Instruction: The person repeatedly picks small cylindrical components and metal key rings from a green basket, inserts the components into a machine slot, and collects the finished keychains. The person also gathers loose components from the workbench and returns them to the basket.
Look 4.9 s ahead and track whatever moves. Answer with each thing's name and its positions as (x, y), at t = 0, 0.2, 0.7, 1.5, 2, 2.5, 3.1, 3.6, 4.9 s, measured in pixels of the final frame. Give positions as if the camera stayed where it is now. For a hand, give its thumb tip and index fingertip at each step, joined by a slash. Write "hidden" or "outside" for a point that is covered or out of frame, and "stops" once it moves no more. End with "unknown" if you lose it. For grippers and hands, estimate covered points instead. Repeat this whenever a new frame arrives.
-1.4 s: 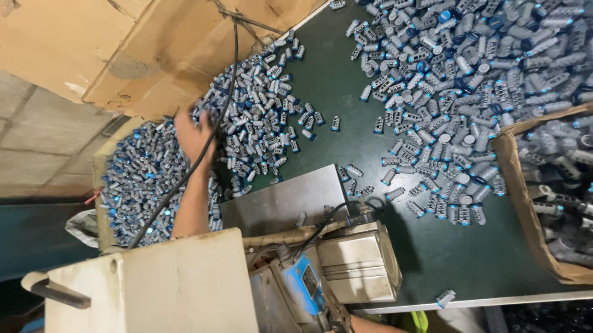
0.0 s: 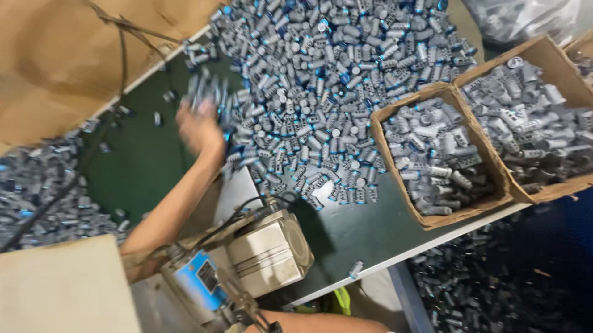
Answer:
bunch of gray and blue lock cylinders: (209, 95) (299, 62) (285, 75) (285, 75) (285, 75) (285, 75) hidden hidden hidden
gray cylinder with blue cap: (356, 269) (356, 269) (351, 226) (349, 231) hidden hidden hidden hidden hidden
left hand: (204, 90)/(183, 89) (276, 30)/(253, 27) (119, 101)/(92, 100) (265, 52)/(244, 23) (302, 106)/(299, 95) (188, 47)/(186, 44) outside (167, 120)/(164, 108) (312, 318)/(298, 287)
right hand: outside/(241, 303) (269, 323)/(260, 285) (305, 284)/(323, 244) (330, 250)/(334, 254) (335, 240)/(337, 230) (328, 234)/(342, 199) (318, 231)/(339, 199) (322, 226)/(334, 191) unknown

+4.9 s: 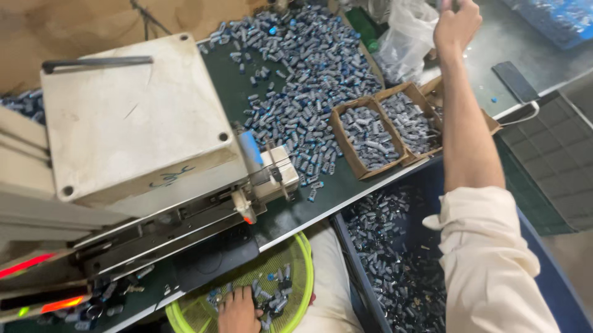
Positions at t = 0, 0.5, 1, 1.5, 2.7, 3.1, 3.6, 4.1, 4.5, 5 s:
gray lock cylinder with blue cap: hidden hidden hidden hidden hidden hidden hidden hidden (246, 321) (245, 308)
black-headed keys on a ring: hidden hidden outside hidden (223, 328) outside outside outside outside outside
left hand: (260, 314)/(247, 285) (251, 319)/(245, 311) outside outside (235, 323)/(222, 315) outside/(225, 327) outside outside outside/(219, 331) outside

